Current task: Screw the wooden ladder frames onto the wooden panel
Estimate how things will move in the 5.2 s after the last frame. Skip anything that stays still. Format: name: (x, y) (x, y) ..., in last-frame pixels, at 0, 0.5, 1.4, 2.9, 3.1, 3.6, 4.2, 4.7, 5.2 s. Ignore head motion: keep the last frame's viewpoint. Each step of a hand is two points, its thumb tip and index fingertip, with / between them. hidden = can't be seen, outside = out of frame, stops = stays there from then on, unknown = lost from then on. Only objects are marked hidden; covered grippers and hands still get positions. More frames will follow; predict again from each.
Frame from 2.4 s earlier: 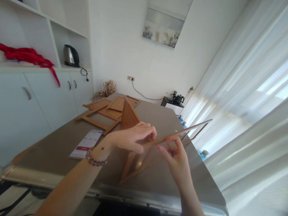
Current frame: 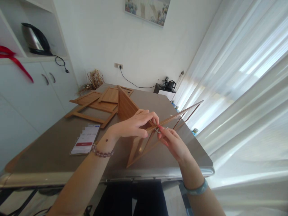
right hand: (160, 125)/(158, 140) (156, 135)/(157, 143) (160, 128)/(154, 145) (159, 128)/(157, 142) (161, 129)/(156, 139) (159, 130)/(149, 146) (155, 135)/(158, 137) (159, 140)/(156, 136) (160, 127)/(161, 144)

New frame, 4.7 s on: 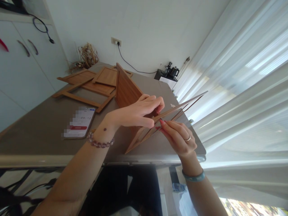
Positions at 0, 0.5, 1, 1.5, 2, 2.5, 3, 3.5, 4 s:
small metal hex key: (161, 121) (163, 121) (164, 121) (159, 128) (163, 122) (161, 123) (164, 122) (165, 129) hidden
left hand: (152, 124)/(155, 114) (153, 124)/(155, 115) (153, 124)/(155, 115) (152, 122)/(155, 115) (153, 122)/(155, 115) (155, 123)/(155, 115) (153, 123)/(155, 115) (154, 124)/(155, 115) (161, 125)/(157, 115)
right hand: (162, 130)/(161, 125) (166, 116)/(164, 133) (163, 124)/(161, 131) (167, 119)/(154, 129) (162, 126)/(165, 127) (163, 128)/(162, 126) (165, 118)/(164, 129) (168, 121)/(166, 138) (161, 137)/(158, 148)

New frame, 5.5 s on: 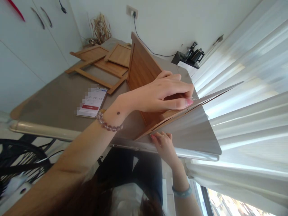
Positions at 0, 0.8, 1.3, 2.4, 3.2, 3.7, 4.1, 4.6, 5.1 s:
wooden ladder frame: (185, 110) (181, 111) (181, 111) (182, 111) (188, 112) (190, 118) (192, 125) (194, 128) (201, 132)
large wooden panel: (145, 75) (141, 74) (141, 75) (141, 75) (144, 75) (145, 78) (144, 81) (145, 83) (147, 82)
left hand: (189, 102)/(180, 107) (188, 99)/(178, 106) (188, 100)/(179, 106) (189, 93)/(177, 107) (171, 96)/(176, 106) (172, 101)/(177, 110) (172, 105)/(177, 115) (174, 108)/(175, 119) (204, 132)/(175, 122)
right hand: (153, 136)/(154, 144) (153, 134)/(154, 143) (153, 133)/(154, 143) (152, 135)/(155, 139) (153, 136)/(154, 140) (152, 139)/(153, 144) (151, 143)/(153, 148) stops

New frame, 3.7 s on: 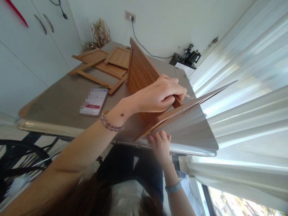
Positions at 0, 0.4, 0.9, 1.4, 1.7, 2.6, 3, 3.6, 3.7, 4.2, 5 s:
wooden ladder frame: (184, 111) (185, 117) (187, 119) (192, 120) (191, 120) (191, 119) (192, 120) stops
small metal hex key: hidden hidden hidden hidden hidden (147, 140) (146, 141) (146, 142) (146, 142) (141, 147) (142, 144)
left hand: (168, 96)/(172, 105) (168, 100)/(172, 109) (169, 102)/(171, 112) (193, 120)/(170, 113) (184, 117)/(169, 113) (182, 116)/(168, 112) (182, 117)/(168, 113) (181, 118)/(168, 112) stops
right hand: (151, 136)/(153, 140) (151, 139)/(152, 144) (150, 141)/(151, 145) (150, 141)/(151, 145) (149, 141)/(151, 145) (151, 143)/(149, 143) (150, 144)/(149, 148) (149, 145)/(147, 149) (148, 145)/(147, 149) (147, 144)/(143, 148) (145, 145)/(145, 145)

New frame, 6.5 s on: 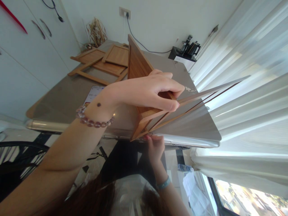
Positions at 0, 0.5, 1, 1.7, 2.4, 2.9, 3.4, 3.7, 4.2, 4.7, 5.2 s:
small metal hex key: (147, 136) (150, 135) (149, 135) (147, 137) (142, 140) (145, 138) (144, 139) (145, 138) (143, 139) stops
right hand: (148, 137)/(149, 139) (155, 133)/(151, 139) (153, 135)/(155, 137) (150, 141)/(148, 138) (146, 137)/(141, 147) (143, 139)/(149, 140) (145, 142)/(142, 138) (147, 144)/(143, 137) (145, 143)/(142, 136) (146, 143)/(142, 137) (146, 141)/(143, 137)

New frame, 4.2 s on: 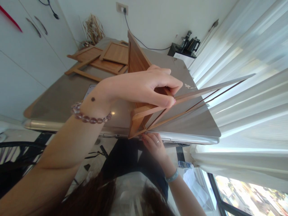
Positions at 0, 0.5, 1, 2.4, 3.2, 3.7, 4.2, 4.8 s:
right hand: (144, 140)/(142, 134) (145, 141)/(141, 135) (145, 138)/(142, 135) (146, 135)/(151, 136) (145, 138)/(137, 144) (142, 138)/(146, 138) (143, 139)/(144, 137) (148, 136)/(144, 142)

